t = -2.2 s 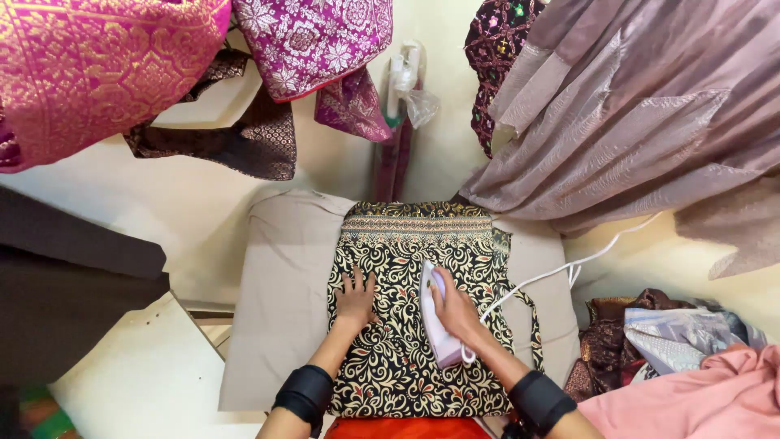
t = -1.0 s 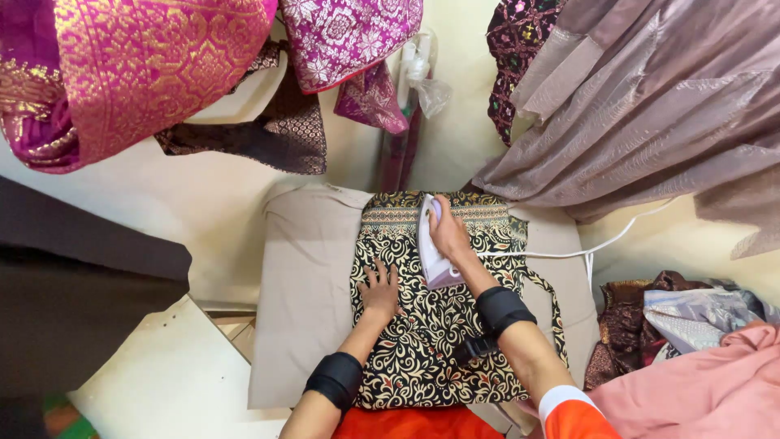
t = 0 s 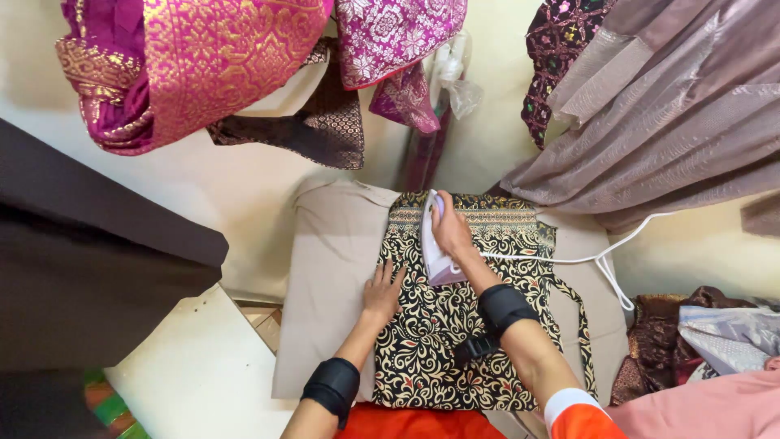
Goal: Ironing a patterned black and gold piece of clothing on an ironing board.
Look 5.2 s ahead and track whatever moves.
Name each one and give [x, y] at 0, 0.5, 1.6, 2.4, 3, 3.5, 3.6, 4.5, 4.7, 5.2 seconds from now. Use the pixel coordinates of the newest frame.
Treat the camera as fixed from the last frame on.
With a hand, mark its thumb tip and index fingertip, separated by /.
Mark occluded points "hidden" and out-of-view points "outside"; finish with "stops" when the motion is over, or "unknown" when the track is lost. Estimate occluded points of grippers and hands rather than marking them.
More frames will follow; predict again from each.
white and lilac iron: [439, 240] [432, 282] [396, 239] [407, 282] [403, 316] [438, 389] [460, 374] [546, 403] [608, 405] [510, 353]
left hand: [397, 311]/[404, 265] [399, 312]/[395, 270] [389, 339]/[372, 287] [372, 330]/[373, 294] [347, 335]/[362, 303] [376, 351]/[385, 318] [407, 358]/[404, 326] [420, 393]/[433, 368] [422, 404]/[436, 376] [474, 373]/[456, 322]
right hand: [433, 208]/[441, 190] [426, 253]/[431, 231] [390, 209]/[395, 191] [397, 255]/[400, 235] [387, 290]/[387, 267] [429, 378]/[422, 349] [449, 348]/[446, 323] [535, 378]/[549, 356] [602, 373]/[618, 357] [505, 330]/[513, 303]

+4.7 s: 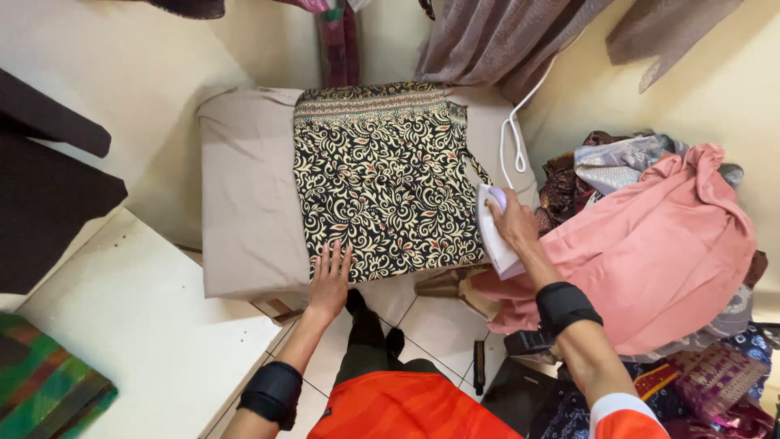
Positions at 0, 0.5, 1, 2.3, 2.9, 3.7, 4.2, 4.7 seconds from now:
white and lilac iron: [498, 232] [407, 207] [411, 179] [449, 139] [449, 163] [447, 154] [446, 121] [405, 119]
left hand: [342, 277]/[348, 247] [386, 240]/[362, 199] [388, 243]/[365, 199] [401, 202]/[406, 158] [401, 202]/[403, 158] [398, 203]/[400, 159] [394, 205]/[394, 166] [361, 199]/[357, 152]
right hand: [488, 204]/[502, 189] [399, 186]/[403, 163] [403, 155]/[406, 134] [444, 116]/[449, 93] [441, 146]/[442, 123] [443, 133]/[447, 111] [439, 93]/[443, 72] [397, 97]/[399, 76]

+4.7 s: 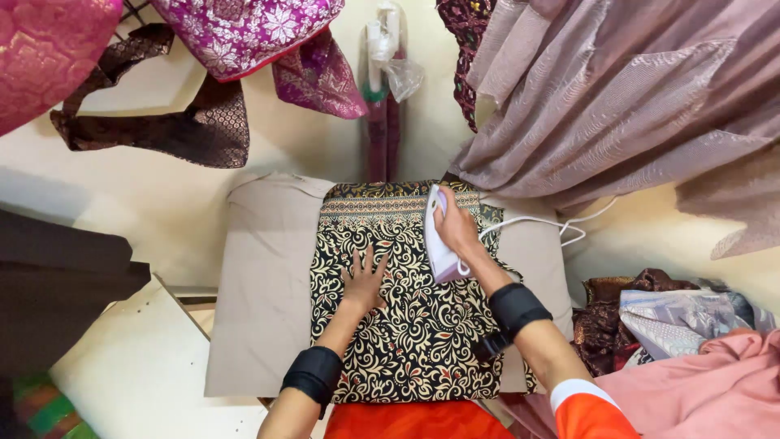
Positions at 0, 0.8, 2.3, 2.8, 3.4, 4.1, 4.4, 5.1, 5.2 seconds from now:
white and lilac iron: [442, 235] [420, 246] [387, 247] [375, 258] [360, 222] [341, 221] [331, 291] [327, 320] [327, 326]
left hand: [383, 308]/[386, 253] [385, 306]/[385, 252] [353, 290]/[355, 244] [352, 291]/[353, 245] [348, 290]/[345, 247] [325, 307]/[316, 261] [321, 312]/[302, 268] [299, 320]/[293, 290] [292, 318]/[292, 292]
right hand: [437, 210]/[442, 187] [418, 220]/[423, 196] [382, 224]/[385, 201] [370, 234]/[371, 211] [353, 195]/[356, 171] [331, 196]/[334, 174] [322, 269]/[321, 243] [315, 303]/[310, 276] [316, 309]/[309, 282]

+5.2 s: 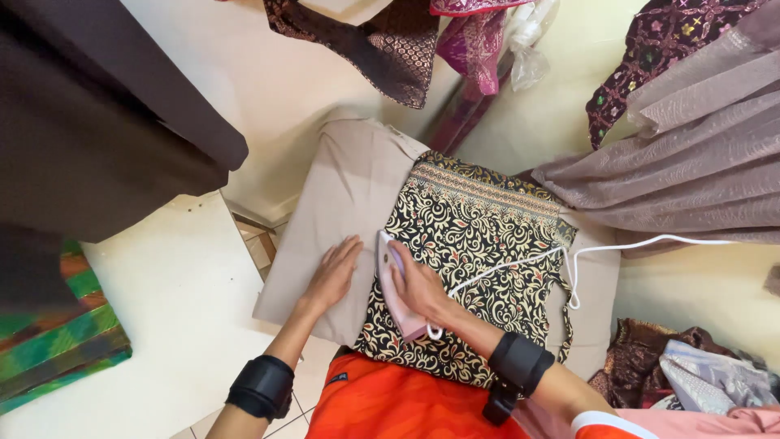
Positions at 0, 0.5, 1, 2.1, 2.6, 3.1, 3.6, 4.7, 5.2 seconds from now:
white and lilac iron: [399, 287] [403, 292] [428, 308] [496, 342] [543, 368] [490, 372] [537, 375] [547, 309] [560, 295]
left hand: [351, 266]/[359, 242] [336, 275]/[352, 247] [384, 327]/[386, 294] [398, 354]/[393, 341] [431, 361]/[433, 296] [427, 370]/[427, 298] [454, 344]/[458, 288] [470, 343]/[473, 286] [470, 345]/[473, 287]
right hand: [393, 267]/[394, 238] [395, 273]/[392, 246] [421, 283]/[422, 257] [503, 312]/[514, 290] [557, 343]/[570, 325] [493, 351]/[503, 326] [544, 353]/[558, 330] [557, 293]/[573, 275] [569, 274]/[587, 255]

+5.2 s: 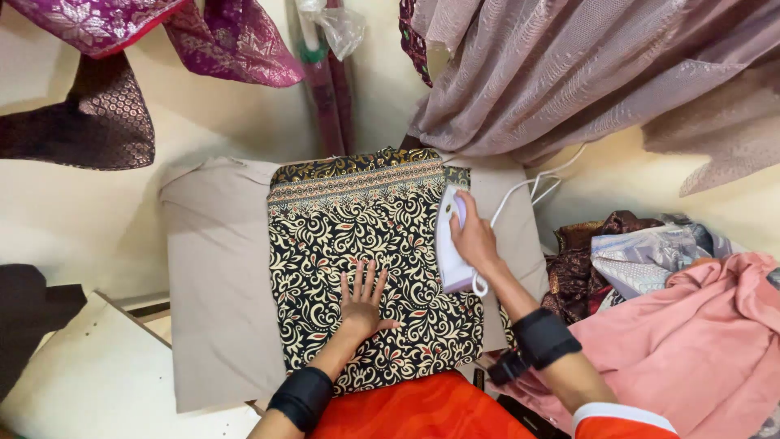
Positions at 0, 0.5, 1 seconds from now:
white and lilac iron: [455, 240] [450, 204] [438, 225]
right hand: [453, 216]/[462, 189] [445, 169]/[454, 145] [433, 198]/[439, 172]

